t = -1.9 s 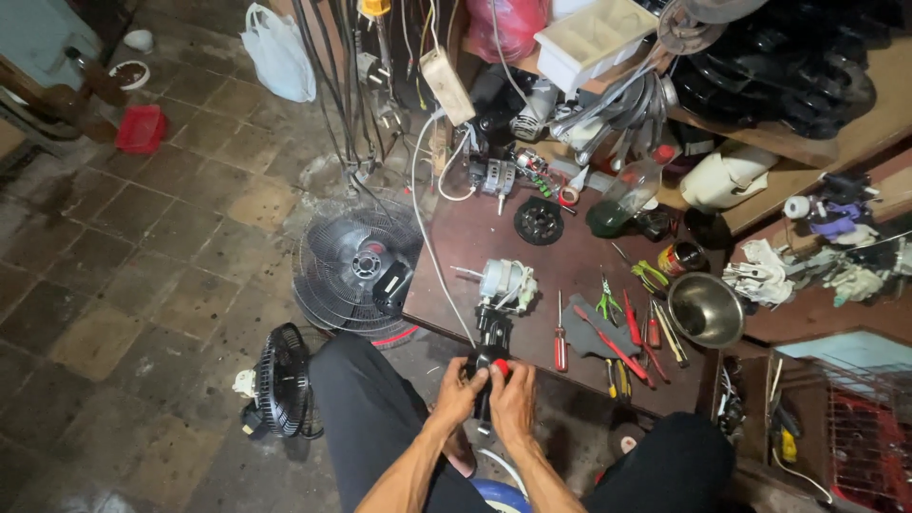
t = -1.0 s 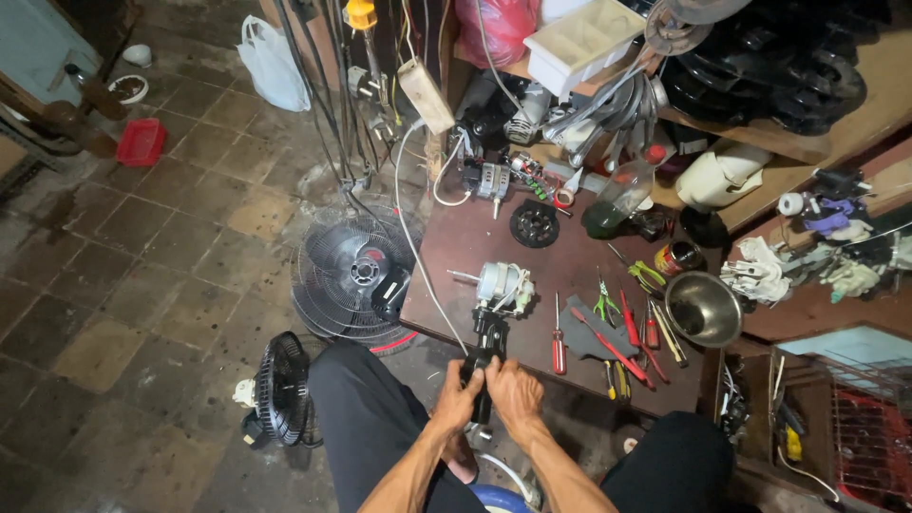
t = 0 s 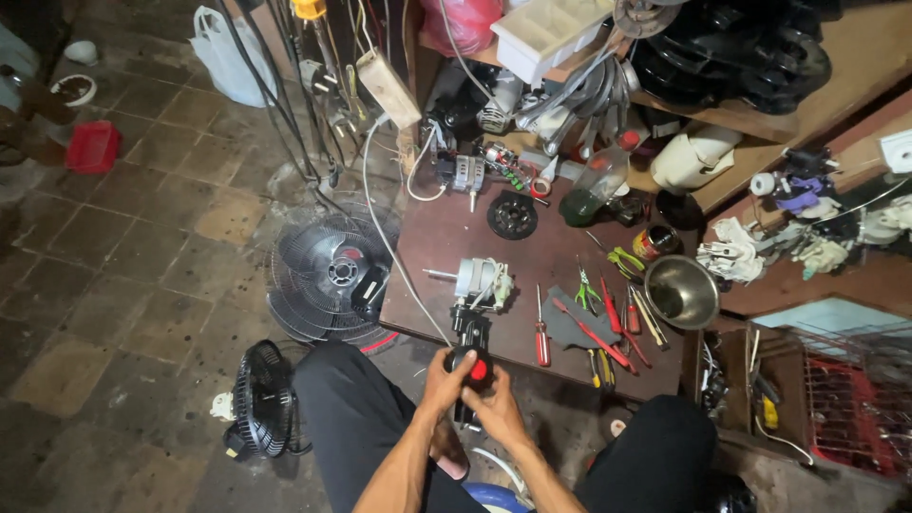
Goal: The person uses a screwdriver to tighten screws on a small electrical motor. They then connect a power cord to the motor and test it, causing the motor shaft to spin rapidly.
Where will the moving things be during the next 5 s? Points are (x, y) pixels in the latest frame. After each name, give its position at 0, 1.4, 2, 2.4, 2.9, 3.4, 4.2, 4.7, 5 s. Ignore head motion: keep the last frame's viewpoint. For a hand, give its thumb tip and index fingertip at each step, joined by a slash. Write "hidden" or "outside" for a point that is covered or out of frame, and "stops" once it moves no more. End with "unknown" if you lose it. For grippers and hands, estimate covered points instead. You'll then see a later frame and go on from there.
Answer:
fan motor with black neck and red knob: (476, 313) (476, 307) (474, 307) (486, 301) (528, 291) (561, 344) (532, 281) (504, 293) (515, 298)
left hand: (472, 353)/(463, 353) (481, 349)/(469, 353) (478, 351)/(473, 344) (486, 362)/(483, 346) (459, 349)/(486, 355) (474, 335)/(525, 330) (437, 326)/(485, 329) (445, 317)/(500, 326) (454, 316)/(511, 321)
right hand: (465, 391)/(492, 366) (502, 303)/(527, 263) (484, 333)/(485, 337) (482, 345)/(478, 340) (510, 342)/(524, 354) (510, 411)/(499, 376) (478, 365)/(515, 306) (458, 372)/(498, 333) (468, 362)/(503, 343)

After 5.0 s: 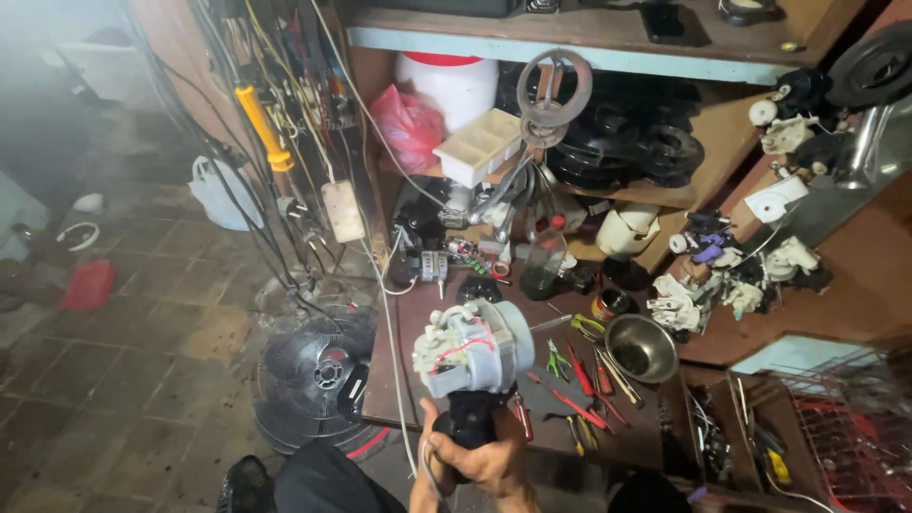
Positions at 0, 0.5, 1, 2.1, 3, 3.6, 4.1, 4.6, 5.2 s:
fan motor with black neck and red knob: (476, 370) (491, 372) (483, 383) (553, 383) (554, 334) (533, 327) (519, 331) (518, 334) (543, 343)
left hand: (425, 396)/(480, 395) (449, 407)/(470, 411) (458, 410)/(482, 408) (469, 409)/(512, 393) (540, 416)/(538, 386) (547, 458)/(533, 395) (543, 435)/(527, 407) (533, 424)/(518, 398) (545, 428)/(522, 380)
right hand: (435, 435)/(467, 413) (449, 429)/(487, 388) (454, 438)/(487, 397) (505, 447)/(495, 399) (525, 436)/(498, 390) (572, 391)/(568, 364) (528, 433)/(549, 437) (541, 419)/(535, 434) (541, 427)/(543, 422)

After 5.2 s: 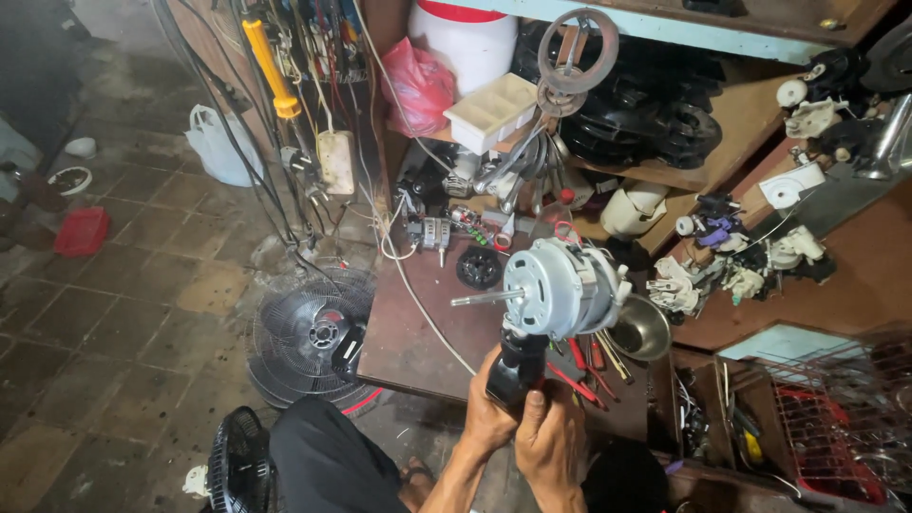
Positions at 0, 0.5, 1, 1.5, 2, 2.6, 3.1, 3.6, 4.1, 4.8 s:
fan motor with black neck and red knob: (544, 311) (557, 315) (554, 310) (542, 314) (554, 325) (535, 333) (512, 331) (526, 334) (510, 333) (507, 338)
left hand: (541, 392)/(521, 345) (544, 390)/(521, 341) (547, 398)/(521, 345) (541, 391)/(516, 346) (500, 378)/(494, 346) (537, 408)/(489, 344) (529, 397)/(478, 343) (516, 394)/(469, 346) stops
right hand: (536, 391)/(538, 387) (547, 389)/(537, 394) (553, 387)/(547, 389) (544, 383)/(541, 390) (473, 398)/(522, 352) (492, 409)/(514, 350) (486, 405)/(505, 349) (488, 406)/(489, 344) (489, 408)/(486, 362) (490, 413)/(483, 363)

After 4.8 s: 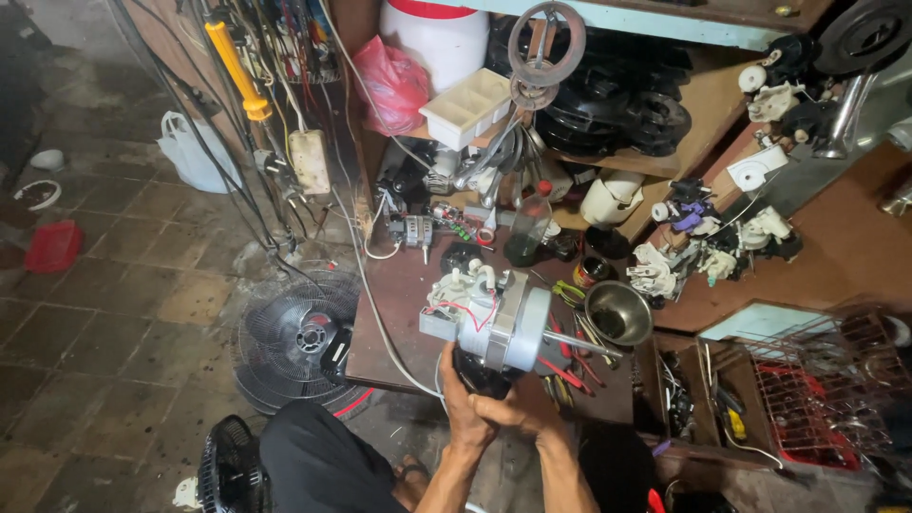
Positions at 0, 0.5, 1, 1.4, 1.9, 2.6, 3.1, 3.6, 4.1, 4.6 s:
fan motor with black neck and red knob: (492, 328) (501, 325) (474, 327) (470, 317) (466, 328) (466, 313) (460, 312) (457, 310) (457, 303) (459, 298)
left hand: (502, 379)/(454, 337) (496, 384)/(448, 339) (422, 399)/(405, 367) (426, 398)/(409, 364) (466, 361)/(445, 320) (484, 349)/(468, 321) (474, 350)/(457, 343) (476, 344)/(455, 328) (473, 340)/(461, 334) (474, 339)/(463, 316)
right hand: (479, 402)/(470, 354) (464, 360)/(475, 327) (459, 360)/(492, 359) (448, 343)/(471, 333) (479, 369)/(494, 369) (451, 358)/(468, 349) (499, 502)/(497, 499) (494, 481)/(495, 482) stops

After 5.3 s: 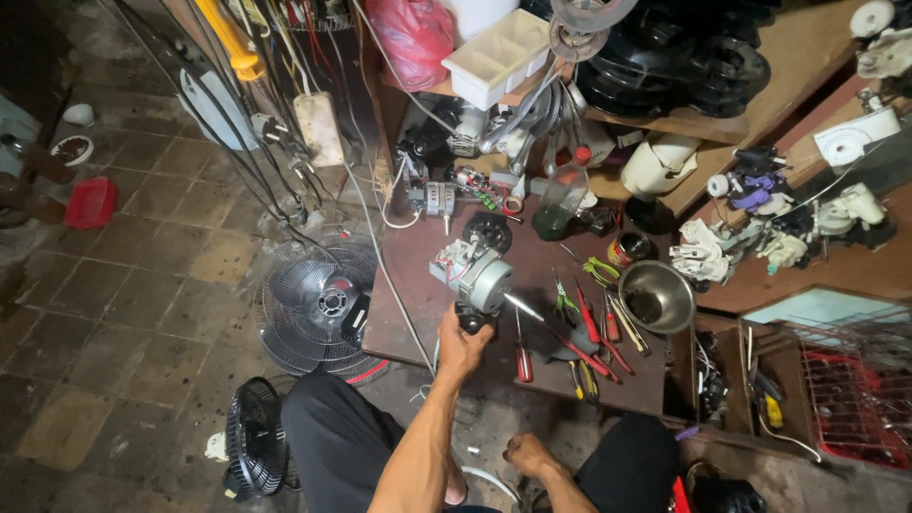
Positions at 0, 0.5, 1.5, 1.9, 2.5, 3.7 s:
fan motor with black neck and red knob: (475, 284) (471, 283) (462, 288) (460, 292) (466, 298) (452, 299)
red screwdriver with red insulated shaft: (586, 356) (586, 356) (604, 314) (564, 331) (511, 346) (583, 348)
left hand: (489, 327)/(478, 302) (490, 329)/(480, 309) (485, 332)/(471, 329) (491, 335)/(470, 321) (493, 328)/(484, 328) (483, 322)/(459, 312)
right hand: (505, 453)/(505, 455) (498, 440)/(509, 453) (600, 316)/(614, 311) (570, 333)/(576, 321) (495, 348)/(501, 331) (595, 354)/(602, 342)

